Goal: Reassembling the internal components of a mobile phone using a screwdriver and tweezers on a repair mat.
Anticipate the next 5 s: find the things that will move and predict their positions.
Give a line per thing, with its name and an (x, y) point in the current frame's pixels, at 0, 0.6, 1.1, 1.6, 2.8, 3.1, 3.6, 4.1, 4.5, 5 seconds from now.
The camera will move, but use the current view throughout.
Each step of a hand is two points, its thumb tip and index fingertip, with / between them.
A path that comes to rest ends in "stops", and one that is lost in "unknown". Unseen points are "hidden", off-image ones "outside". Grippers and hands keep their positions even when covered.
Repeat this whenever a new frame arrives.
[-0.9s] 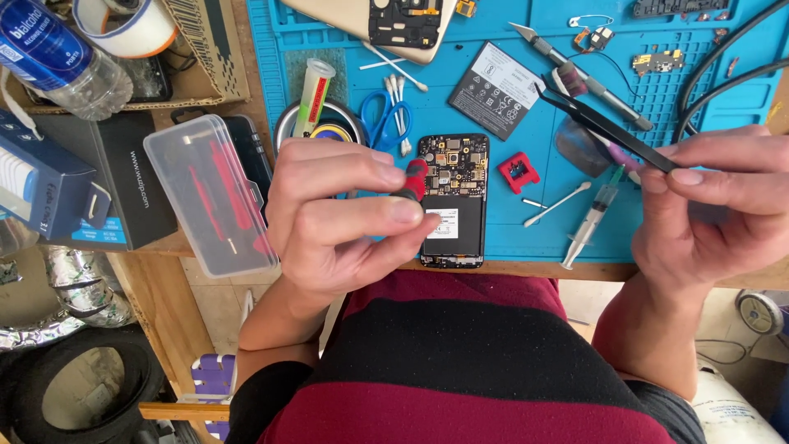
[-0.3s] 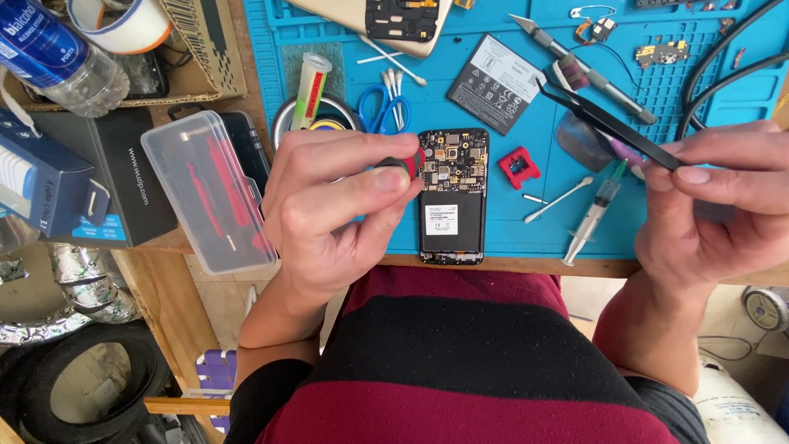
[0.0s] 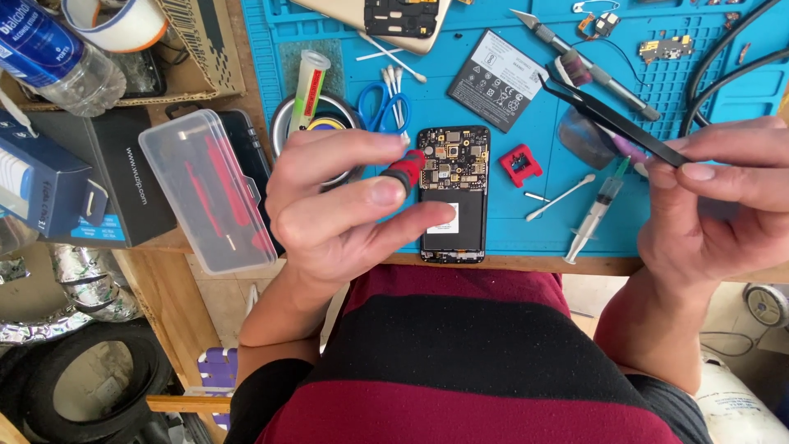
red and black precision screwdriver: (404, 170) (400, 156) (413, 162) (387, 168) (447, 162) (397, 180) (368, 185) (359, 180) (365, 172) (366, 169)
black curved tweezers: (615, 122) (618, 125) (619, 125) (631, 128) (657, 123) (657, 129) (640, 140) (622, 151) (597, 154) (569, 157)
left hand: (431, 201)/(385, 193) (405, 180)/(376, 174) (416, 186)/(393, 181) (395, 191)/(342, 191) (399, 179)/(384, 157) (330, 169)/(316, 161) (299, 171)/(289, 173) (309, 174)/(299, 177) (317, 177)/(316, 178) (320, 175)/(321, 175)
right hand: (664, 162)/(697, 178) (665, 166)/(694, 182) (666, 168)/(693, 181) (669, 173)/(706, 188) (705, 164)/(722, 157) (696, 152)/(714, 148) (713, 146)/(728, 124) (643, 156)/(635, 124) (591, 168)/(567, 144) (558, 179)/(534, 154)

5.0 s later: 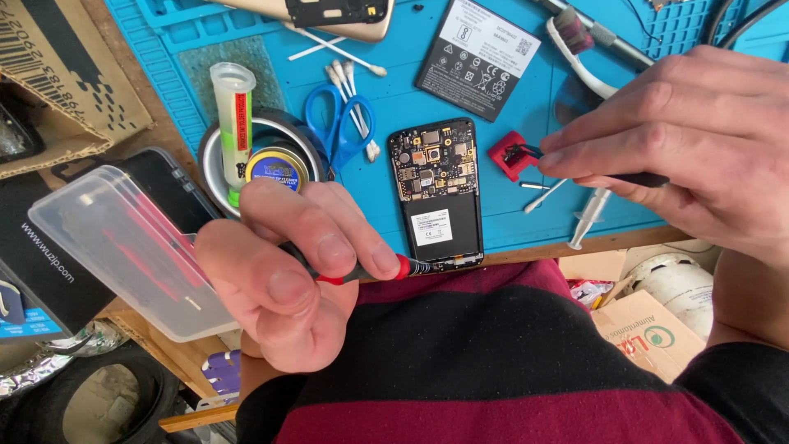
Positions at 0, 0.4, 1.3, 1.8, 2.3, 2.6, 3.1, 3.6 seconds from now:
red and black precision screwdriver: (355, 269) (359, 268) (361, 269) (351, 283) (357, 286) (356, 287) hidden hidden
black curved tweezers: (592, 165) (585, 167) (612, 178) (566, 172) (566, 163) (599, 127) (634, 109) (547, 227)
left hand: (295, 301)/(295, 293) (299, 301)/(300, 293) (315, 282)/(313, 278) (312, 311)/(312, 299) (318, 319)/(324, 305) (315, 319)/(320, 305) (356, 304)/(351, 315) (543, 318)/(520, 296)
right hand: (580, 193)/(546, 164) (580, 192)/(539, 165) (605, 194)/(566, 160) (556, 194)/(523, 156) (541, 180)/(525, 149) (579, 142)/(557, 119) (660, 86)/(616, 78) (572, 201)/(545, 199)

